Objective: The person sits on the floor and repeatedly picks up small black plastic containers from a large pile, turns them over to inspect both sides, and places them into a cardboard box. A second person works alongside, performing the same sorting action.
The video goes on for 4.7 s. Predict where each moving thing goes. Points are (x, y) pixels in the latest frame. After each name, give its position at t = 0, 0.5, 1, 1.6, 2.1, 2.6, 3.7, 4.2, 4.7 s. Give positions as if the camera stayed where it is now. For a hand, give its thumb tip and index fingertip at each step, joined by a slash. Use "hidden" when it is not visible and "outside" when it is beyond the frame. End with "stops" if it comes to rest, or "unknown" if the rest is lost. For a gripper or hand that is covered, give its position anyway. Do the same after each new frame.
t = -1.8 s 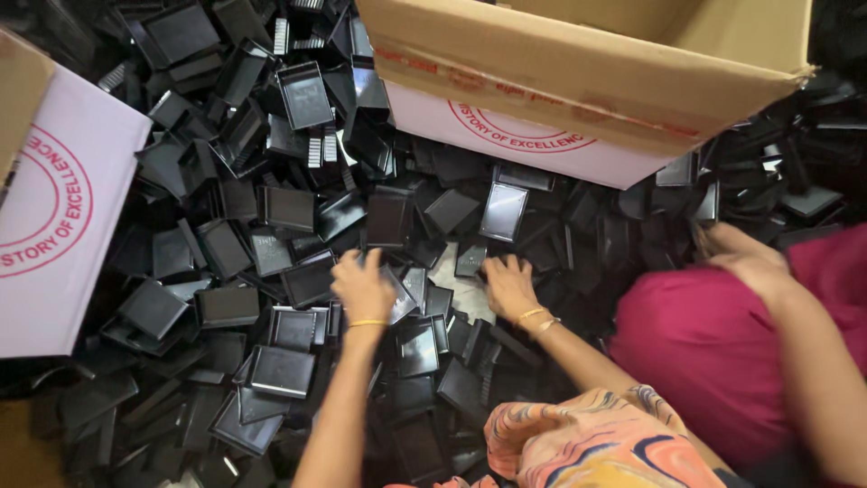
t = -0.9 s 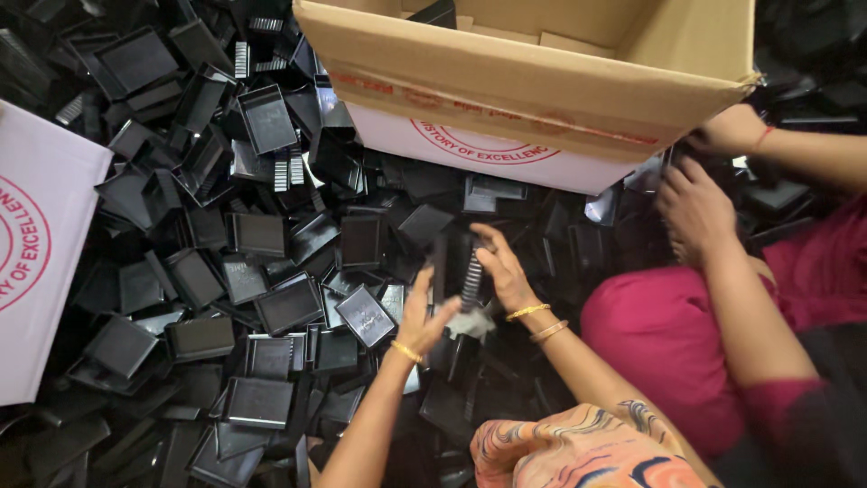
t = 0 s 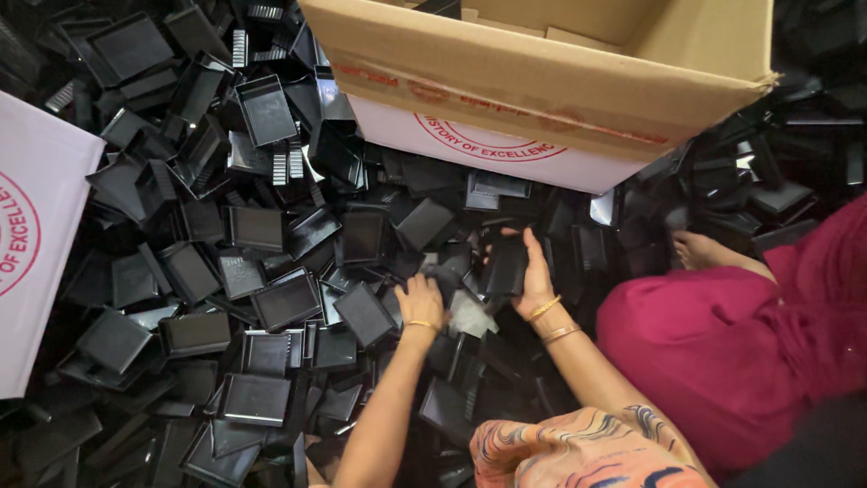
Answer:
black plastic tray with ribbed edge: (505, 267) (469, 269) (471, 266) (462, 257) hidden hidden hidden hidden hidden
black plastic container half: (436, 281) (438, 268) (460, 270) (463, 271) hidden hidden hidden hidden hidden
black plastic container half: hidden hidden hidden hidden hidden (422, 267) (353, 286) (414, 281) (437, 274)
black plastic container half: hidden hidden hidden hidden hidden hidden (415, 230) (430, 277) (444, 279)
left hand: (448, 314)/(430, 280) (452, 287)/(429, 253) (484, 301)/(458, 249) (441, 282)/(422, 254) (445, 153)/(449, 136) (416, 288)/(413, 246) (353, 284)/(346, 262) (426, 303)/(410, 266) (419, 304)/(407, 269)
right hand: (529, 230)/(502, 233) (506, 253)/(473, 244) (497, 268)/(471, 231) (481, 259)/(484, 239) (439, 223)/(449, 195) (440, 288)/(436, 281) (421, 234)/(431, 207) (419, 329)/(420, 244) (457, 267)/(458, 234)

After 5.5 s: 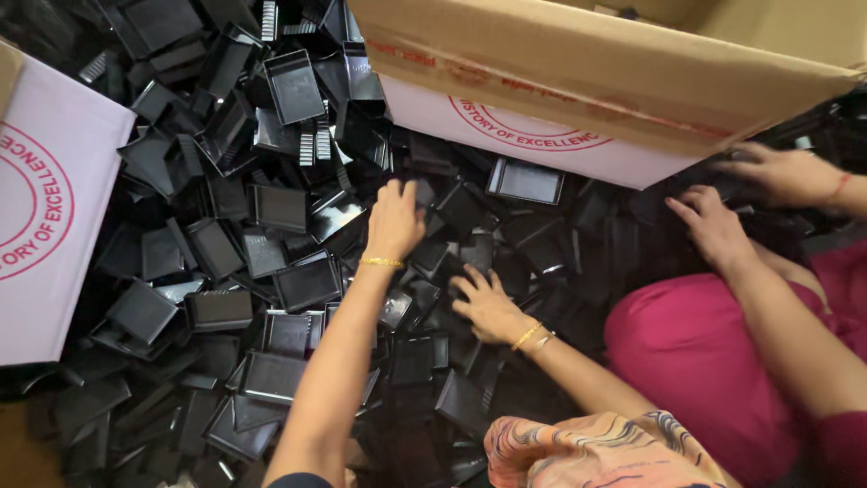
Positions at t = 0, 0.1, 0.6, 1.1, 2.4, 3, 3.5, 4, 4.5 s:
black plastic container with ribbed edge: hidden hidden hidden hidden hidden (435, 258) (445, 269) (456, 278) (470, 264)
left hand: (423, 212)/(416, 183) (422, 229)/(413, 197) (402, 196)/(388, 179) (451, 295)/(452, 254) (341, 174)/(304, 146) (398, 272)/(415, 241) (446, 304)/(444, 261) (457, 315)/(457, 274) (463, 304)/(457, 264)
right hand: (478, 327)/(460, 310) (474, 329)/(457, 316) (471, 303)/(474, 259) (466, 309)/(456, 247) (498, 156)/(502, 124) (450, 278)/(453, 229) (478, 293)/(461, 222) (489, 308)/(465, 227) (483, 288)/(472, 217)

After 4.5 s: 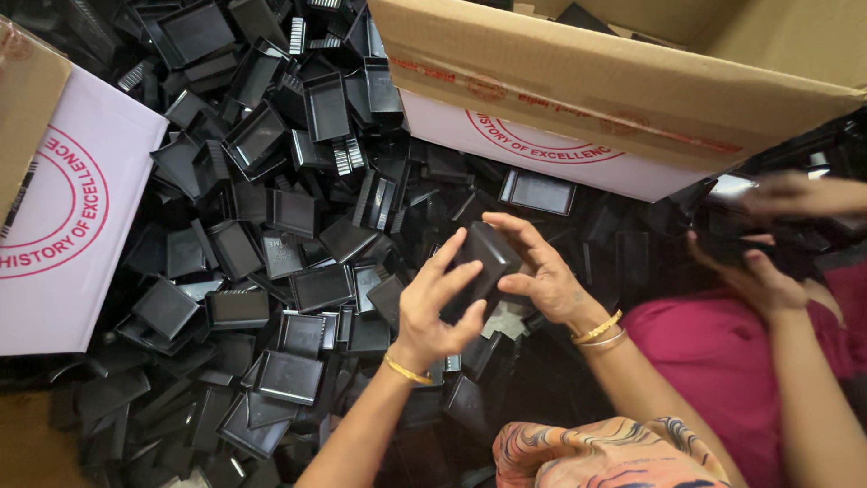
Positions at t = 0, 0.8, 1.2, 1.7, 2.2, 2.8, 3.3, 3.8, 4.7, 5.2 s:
black plastic container half: (375, 201) (375, 201) (375, 201) (375, 201) (381, 195) (388, 188) (446, 264) (468, 267) hidden hidden
black plastic container half: hidden hidden hidden hidden (447, 266) (479, 252) (473, 258) (481, 261) hidden hidden
left hand: (478, 302)/(473, 263) (498, 276)/(490, 248) (501, 279)/(495, 248) (481, 294)/(476, 241) (384, 205)/(377, 197) (383, 218)/(375, 207) (461, 270)/(451, 241) (480, 312)/(471, 265) (414, 223)/(436, 197) (438, 259)/(391, 210)
right hand: (497, 288)/(489, 219) (520, 248)/(512, 230) (519, 256)/(517, 230) (511, 269)/(515, 242) (451, 299)/(448, 263) (482, 272)/(492, 230) (471, 286)/(472, 229) (485, 291)/(482, 221) (462, 290)/(470, 258) (451, 309)/(466, 296)

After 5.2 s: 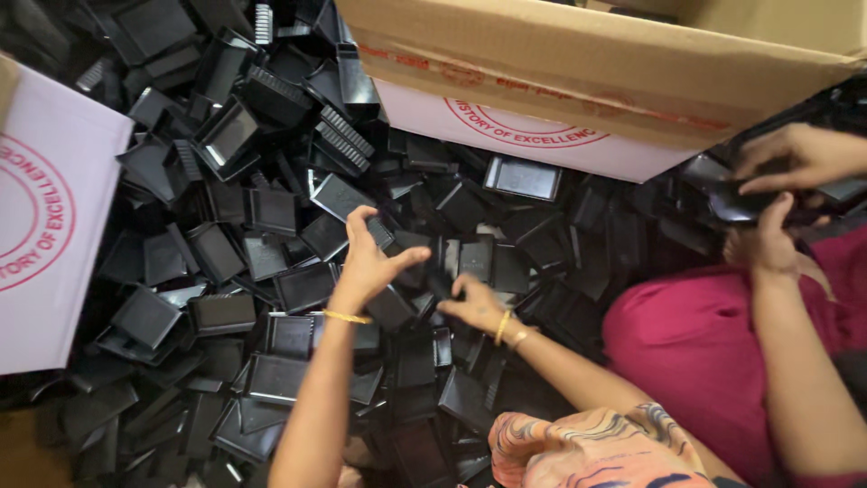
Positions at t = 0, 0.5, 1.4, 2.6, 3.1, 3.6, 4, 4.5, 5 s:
black plastic container half: (410, 255) (434, 242) (461, 239) (493, 240) (457, 217) (475, 261) (472, 277) (467, 271) (488, 250)
black plastic container half: (440, 275) (470, 238) (473, 243) (496, 253) (467, 228) (483, 275) (479, 284) (479, 281) (492, 258)
left hand: (422, 253)/(371, 204) (447, 274)/(422, 234) (462, 298)/(442, 241) (479, 278)/(454, 236) (463, 242)/(432, 226) (468, 292)/(468, 252) (476, 309)/(471, 265) (467, 306)/(448, 253) (472, 298)/(458, 247)
right hand: (440, 302)/(454, 287) (470, 261)/(476, 193) (475, 259)/(485, 197) (518, 251)/(510, 224) (478, 248)/(489, 216) (473, 311)/(480, 239) (478, 322)/(476, 255) (479, 321)/(476, 248) (507, 248)/(497, 218)

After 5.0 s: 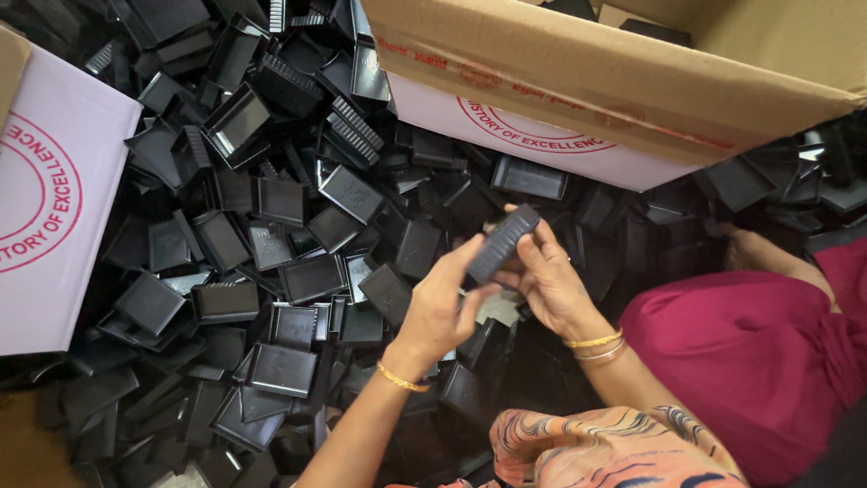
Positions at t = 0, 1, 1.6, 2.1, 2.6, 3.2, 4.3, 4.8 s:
glossy black plastic tray: (530, 178) (530, 178) (530, 178) (542, 171) (563, 203) (511, 220) hidden hidden
black plastic container half: hidden hidden hidden hidden hidden hidden (418, 149) (419, 227)
left hand: (486, 292)/(475, 239) (488, 280)/(495, 265) (517, 210)/(493, 168) (532, 189)/(501, 155) (486, 268)/(489, 223) (471, 258)/(461, 226) (432, 174)/(413, 150) (415, 260)/(403, 228)
right hand: (522, 243)/(512, 213) (525, 252)/(513, 224) (523, 250)/(559, 202) (543, 232)/(578, 189) (551, 253)/(551, 203) (520, 243)/(518, 200) (450, 271)/(451, 242) (495, 257)/(482, 236)

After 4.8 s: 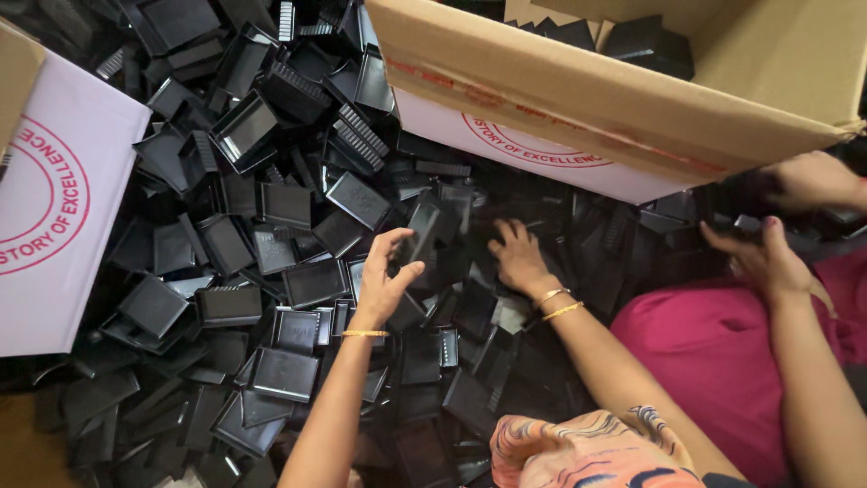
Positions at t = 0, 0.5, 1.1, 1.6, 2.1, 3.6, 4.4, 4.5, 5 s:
black plastic container half: (425, 233) (439, 246) (472, 260) (484, 258) (522, 212) hidden hidden hidden hidden
left hand: (421, 267)/(409, 234) (430, 289)/(428, 248) (466, 308)/(464, 268) (473, 312)/(475, 264) (453, 222)/(483, 197) (338, 219)/(339, 184) (470, 299)/(461, 250) (466, 301)/(462, 251) (457, 273)/(455, 233)
right hand: (501, 265)/(487, 244) (474, 310)/(471, 269) (489, 298)/(488, 223) (494, 287)/(503, 210) (553, 234)/(571, 211) (494, 282)/(515, 211) (479, 295)/(478, 221) (480, 293)/(487, 218) (507, 252)/(512, 193)

